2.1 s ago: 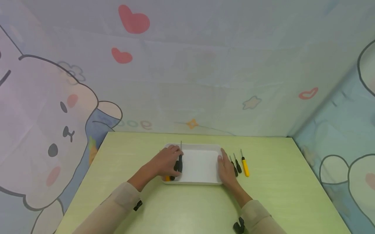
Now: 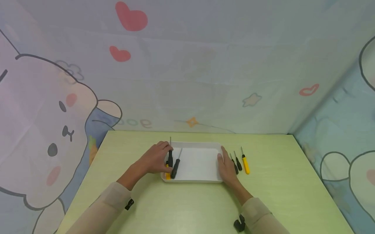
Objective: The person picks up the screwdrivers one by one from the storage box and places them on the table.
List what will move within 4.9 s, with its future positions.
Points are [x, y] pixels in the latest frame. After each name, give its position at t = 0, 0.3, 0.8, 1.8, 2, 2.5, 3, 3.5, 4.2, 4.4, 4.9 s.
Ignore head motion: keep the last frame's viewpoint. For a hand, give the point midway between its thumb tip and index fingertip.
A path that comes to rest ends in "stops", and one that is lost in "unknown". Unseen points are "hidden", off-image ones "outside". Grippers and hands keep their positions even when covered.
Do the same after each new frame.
black-handled screwdriver: [171, 155] [168, 154] [164, 152] [157, 151] [156, 151] [154, 152] [154, 154] [153, 157] stops
left hand: [172, 157] [170, 156] [166, 154] [159, 152] [158, 153] [156, 154] [156, 156] [155, 157] stops

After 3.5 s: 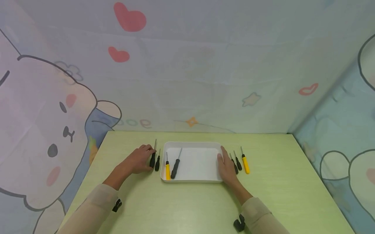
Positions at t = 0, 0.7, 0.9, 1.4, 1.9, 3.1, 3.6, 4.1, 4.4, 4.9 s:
left hand: [155, 157] [155, 160] [155, 160] [155, 160] [155, 160] [156, 153] [160, 151] [162, 152] [165, 154] [170, 154]

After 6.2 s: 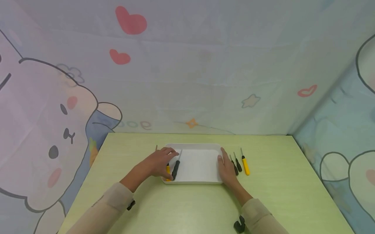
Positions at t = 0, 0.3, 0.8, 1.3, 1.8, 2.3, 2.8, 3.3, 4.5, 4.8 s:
long dark gray screwdriver: [177, 166] [177, 166] [177, 166] [177, 165] [178, 165] [178, 164] [177, 161] [176, 159] [170, 156] [169, 156]

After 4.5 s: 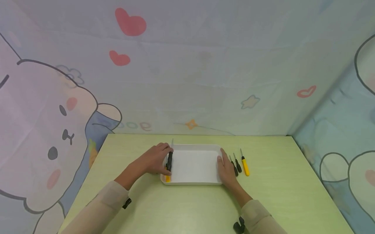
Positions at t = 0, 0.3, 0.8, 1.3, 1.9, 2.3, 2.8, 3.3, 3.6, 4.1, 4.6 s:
long dark gray screwdriver: [170, 157] [168, 157] [166, 156] [164, 156] [160, 154] [156, 154] [152, 154] [150, 154] [149, 155] [147, 156] [147, 158]
left hand: [172, 159] [170, 159] [168, 159] [166, 158] [163, 157] [159, 157] [156, 157] [153, 157] [152, 157] stops

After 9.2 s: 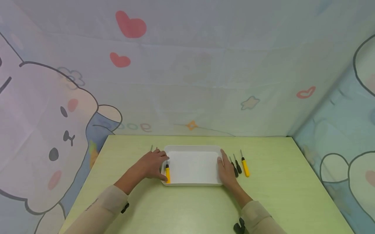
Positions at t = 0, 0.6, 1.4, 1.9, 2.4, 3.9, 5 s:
yellow-handled screwdriver: [168, 170] [168, 170] [169, 169] [169, 169] [169, 167] [164, 159] [155, 155]
left hand: [168, 166] [168, 171] [170, 170] [170, 170] [170, 169] [166, 159] [158, 157]

